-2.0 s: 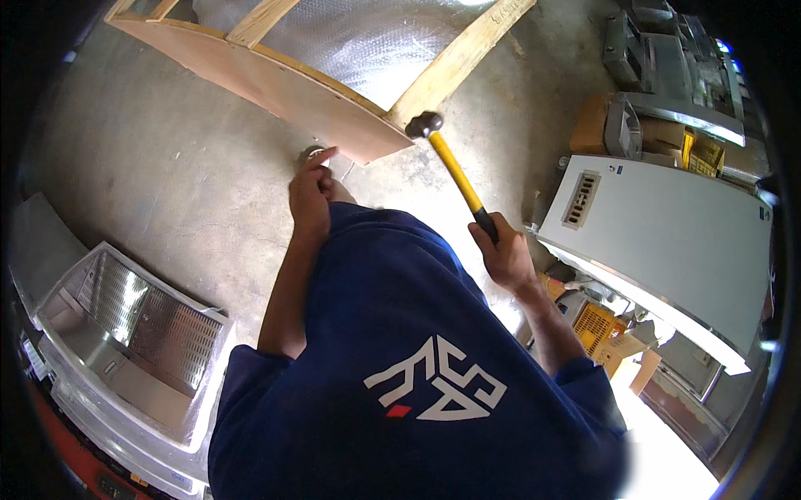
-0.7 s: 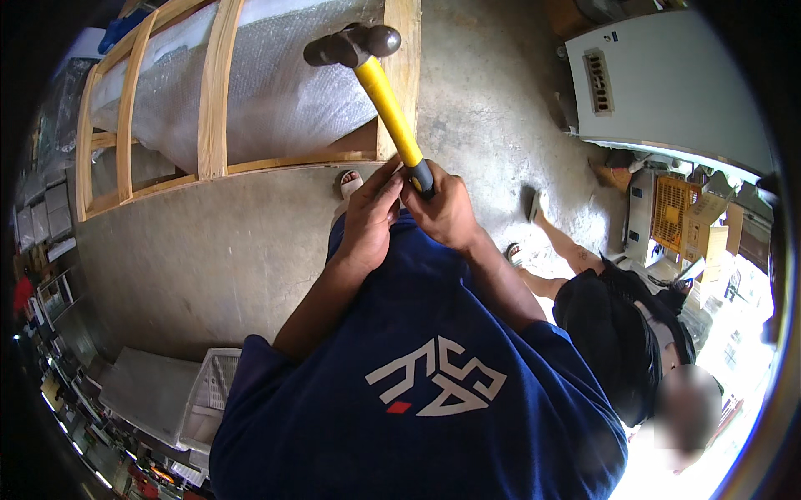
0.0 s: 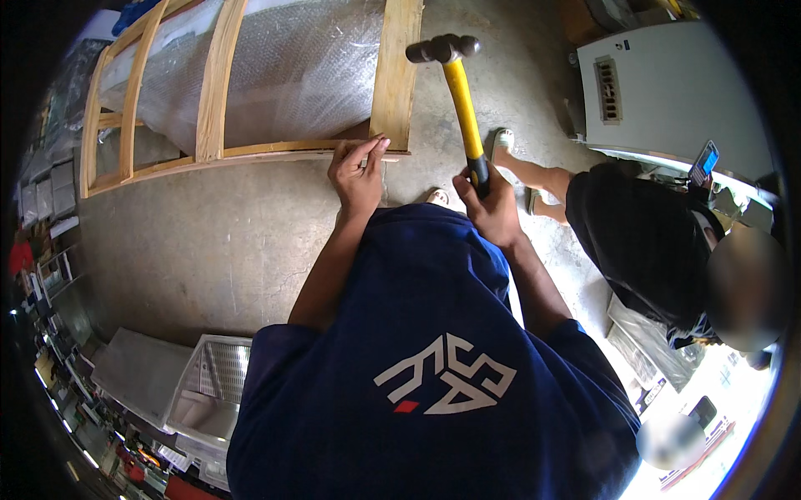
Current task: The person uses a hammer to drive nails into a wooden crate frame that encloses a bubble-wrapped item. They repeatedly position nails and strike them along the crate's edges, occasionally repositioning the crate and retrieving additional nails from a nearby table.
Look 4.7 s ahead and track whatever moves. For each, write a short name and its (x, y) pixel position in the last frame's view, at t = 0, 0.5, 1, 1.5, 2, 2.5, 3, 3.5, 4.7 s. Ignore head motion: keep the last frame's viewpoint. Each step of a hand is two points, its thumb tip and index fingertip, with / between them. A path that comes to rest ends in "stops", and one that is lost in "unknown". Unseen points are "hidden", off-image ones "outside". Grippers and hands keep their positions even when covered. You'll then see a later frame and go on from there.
ball-peen hammer with yellow and black handle: (466, 115) (444, 173) (459, 161) (449, 164) (530, 92) (457, 141) (480, 104) (419, 96) (442, 95)
left hand: (384, 143)/(380, 136) (386, 145)/(380, 142) (397, 154)/(384, 143) (389, 154)/(370, 136) (352, 169)/(342, 158) (346, 178)/(349, 161) (382, 167)/(382, 135) (417, 143)/(430, 120) (411, 151)/(432, 161)
right hand: (454, 181)/(463, 181) (477, 220)/(486, 211) (482, 216)/(494, 204) (482, 210)/(493, 199) (507, 166)/(513, 165) (491, 180)/(503, 168) (473, 174)/(486, 172) (417, 174)/(439, 167) (428, 169)/(435, 171)

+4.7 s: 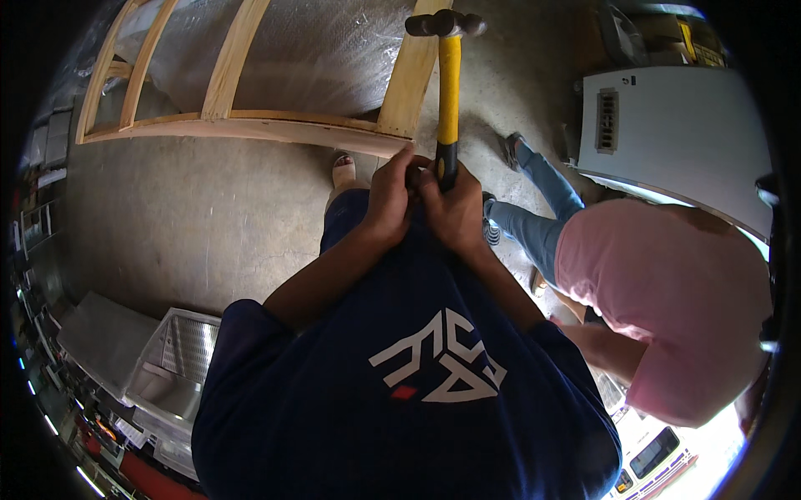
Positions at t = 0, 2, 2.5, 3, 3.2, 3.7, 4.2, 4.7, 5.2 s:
ball-peen hammer with yellow and black handle: (448, 100) (503, 145) (499, 150) (521, 137) (527, 90) (541, 66) (547, 73) (532, 71) (474, 25)
small metal nail: hidden hidden hidden hidden hidden (402, 29) (376, 20) (384, 25) (400, 19)
left hand: (408, 150)/(426, 163) (401, 109)/(392, 92) (451, 197)/(454, 190) (483, 189)/(482, 184) (490, 135)/(488, 131) (402, 29)/(397, 28) (379, 21)/(369, 21) (386, 23)/(378, 24) (403, 23)/(395, 22)
right hand: (423, 170)/(429, 172) (464, 182)/(462, 195) (471, 195)/(468, 206) (502, 178)/(501, 188) (512, 132)/(513, 138) (537, 97)/(541, 106) (549, 104)/(554, 115) (538, 101)/(540, 118) (508, 61)/(509, 65)

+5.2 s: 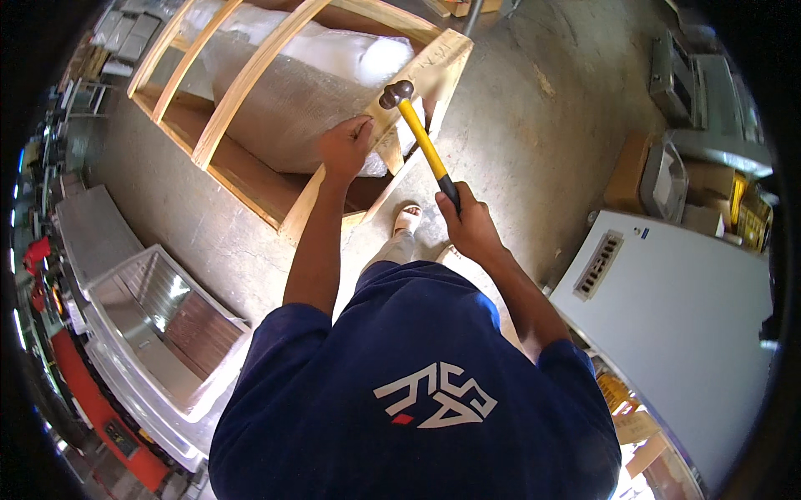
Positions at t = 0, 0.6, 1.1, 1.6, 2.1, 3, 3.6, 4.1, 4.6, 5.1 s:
ball-peen hammer with yellow and black handle: (425, 147) (426, 144) (433, 118) (430, 137) (426, 117) (421, 113) (425, 124) (441, 121) (449, 108) (421, 119)
left hand: (370, 125)/(368, 120) (380, 123)/(377, 120) (380, 125)/(379, 120) (399, 144)/(381, 120) (391, 144)/(380, 117) (389, 139)/(375, 115) (380, 148)/(350, 136) (379, 150)/(349, 137) (364, 149)/(345, 138) (410, 182)/(389, 147)
right hand: (438, 197)/(448, 197) (446, 184)/(462, 184) (449, 173)/(466, 175) (456, 175)/(472, 174) (454, 167)/(469, 167) (447, 159)/(462, 158) (456, 163)/(472, 159) (453, 167)/(467, 166) (469, 155)/(483, 164) (415, 186)/(416, 180)

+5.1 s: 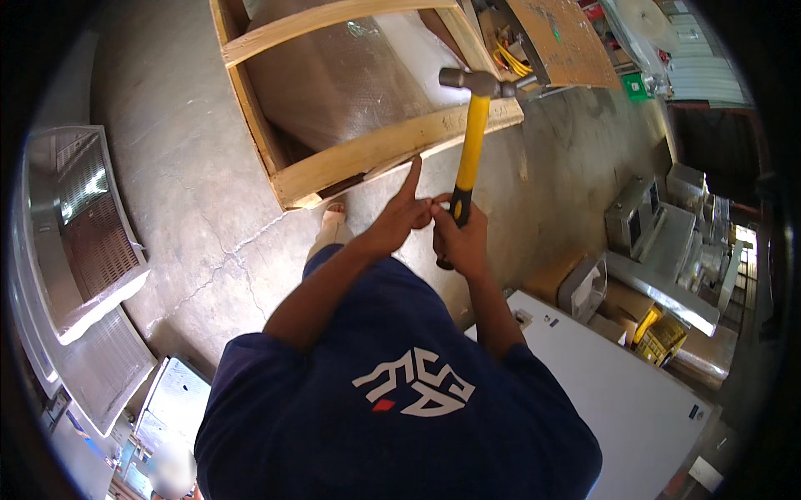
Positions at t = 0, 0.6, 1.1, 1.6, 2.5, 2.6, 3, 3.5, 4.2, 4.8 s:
ball-peen hammer with yellow and black handle: (471, 156) (431, 94) (386, 109) (440, 125) (466, 155) (473, 145) (479, 134) (465, 149) (447, 144) (446, 154)
small metal nail: (433, 203) hidden hidden (410, 138) (412, 136) (411, 137) (406, 131) hidden hidden hidden
left hand: (427, 199)/(418, 159) (410, 150)/(402, 139) (413, 145)/(406, 142) (413, 144)/(407, 146) (414, 141)/(405, 144) (414, 141)/(405, 140) (417, 164)/(404, 138) (415, 169)/(399, 142) (381, 208)/(366, 202) (375, 221)/(375, 215)
right hand: (434, 205)/(433, 200) (432, 141)/(436, 139) (416, 144)/(420, 135) (463, 169)/(464, 155) (493, 188)/(493, 176) (495, 186)/(495, 173) (493, 180)/(493, 165) (489, 179)/(492, 168) (481, 179)/(485, 172) (475, 189)/(481, 185)

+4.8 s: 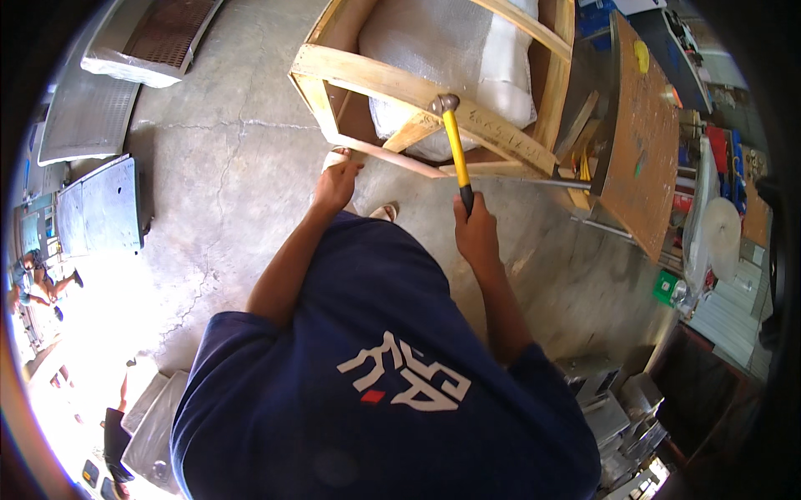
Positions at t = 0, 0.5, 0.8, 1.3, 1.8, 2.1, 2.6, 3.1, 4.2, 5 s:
ball-peen hammer with yellow and black handle: (457, 152) (412, 125) (391, 92) (461, 79) (483, 92) (494, 80) (507, 68) (513, 60) (487, 74) (480, 83)
left hand: (355, 168)/(361, 167) (377, 158)/(389, 145) (389, 127)/(396, 115) (420, 134)/(431, 122) (449, 129)/(452, 132) (433, 151)/(442, 156) (415, 96)/(418, 87) (428, 89)/(445, 69) (391, 131)/(411, 92) (393, 134)/(387, 132)
right hand: (456, 201)/(466, 205) (381, 181)/(395, 164) (383, 146)/(392, 136) (422, 135)/(426, 144) (454, 141)/(459, 143) (476, 128)/(479, 129) (504, 102)/(506, 103) (519, 95)/(521, 99) (479, 121)/(482, 122) (471, 129)/(473, 132)

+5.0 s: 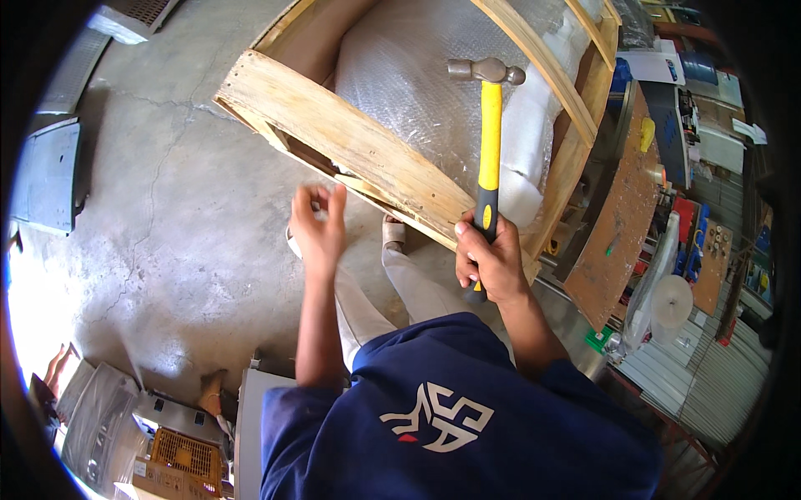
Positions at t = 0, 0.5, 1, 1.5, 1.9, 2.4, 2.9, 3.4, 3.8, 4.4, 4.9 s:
ball-peen hammer with yellow and black handle: (489, 162) (497, 165) (507, 185) (504, 195) (481, 210) (477, 208) (512, 193) (523, 198) (534, 188) (553, 187) (498, 196)
small metal nail: hidden (461, 229) (405, 168) (402, 169) (418, 170) (411, 170) (414, 167) (414, 167) (414, 167) (414, 167) hidden
left hand: (351, 193)/(343, 187) (460, 237)/(458, 227) (398, 174)/(390, 166) (396, 176)/(389, 169) (410, 180)/(406, 173) (409, 176)/(405, 169) (410, 179)/(405, 165) (425, 199)/(395, 162) (435, 208)/(321, 178) (437, 215)/(319, 174) (438, 225)/(326, 175)
right hand: (458, 226)/(460, 228) (468, 234)/(465, 232) (487, 248)/(485, 245) (496, 256)/(492, 257) (502, 266)/(506, 252) (499, 262)/(504, 251) (513, 261)/(518, 248) (514, 268)/(521, 256) (515, 258)/(516, 247) (515, 262)/(511, 251) (496, 267)/(497, 262)

